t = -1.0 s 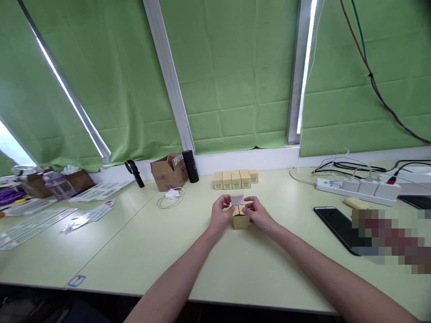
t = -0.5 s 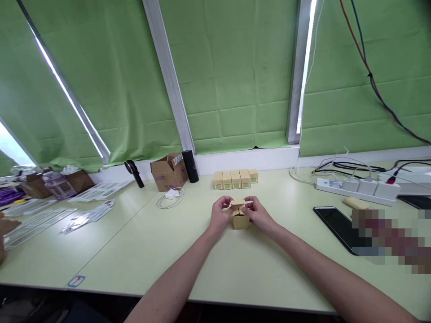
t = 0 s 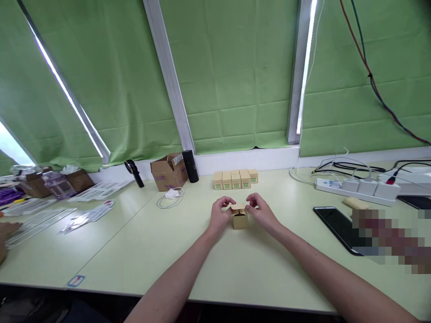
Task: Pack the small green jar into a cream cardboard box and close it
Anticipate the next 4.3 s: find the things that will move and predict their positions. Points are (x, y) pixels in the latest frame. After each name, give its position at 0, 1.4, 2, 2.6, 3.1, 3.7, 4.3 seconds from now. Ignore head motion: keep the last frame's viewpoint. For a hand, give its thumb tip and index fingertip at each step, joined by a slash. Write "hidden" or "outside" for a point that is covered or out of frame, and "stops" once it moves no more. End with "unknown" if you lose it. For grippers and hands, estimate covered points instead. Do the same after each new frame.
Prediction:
left hand: (234, 208)/(235, 206) (233, 213)/(234, 213) (234, 215)/(234, 217) (234, 216)/(233, 219) (234, 211)/(228, 221) (226, 201)/(228, 212) (221, 208)/(228, 210)
right hand: (247, 206)/(247, 203) (249, 212)/(247, 210) (250, 214)/(247, 213) (250, 214)/(246, 214) (251, 215)/(247, 215) (255, 209)/(255, 204) (258, 212)/(255, 206)

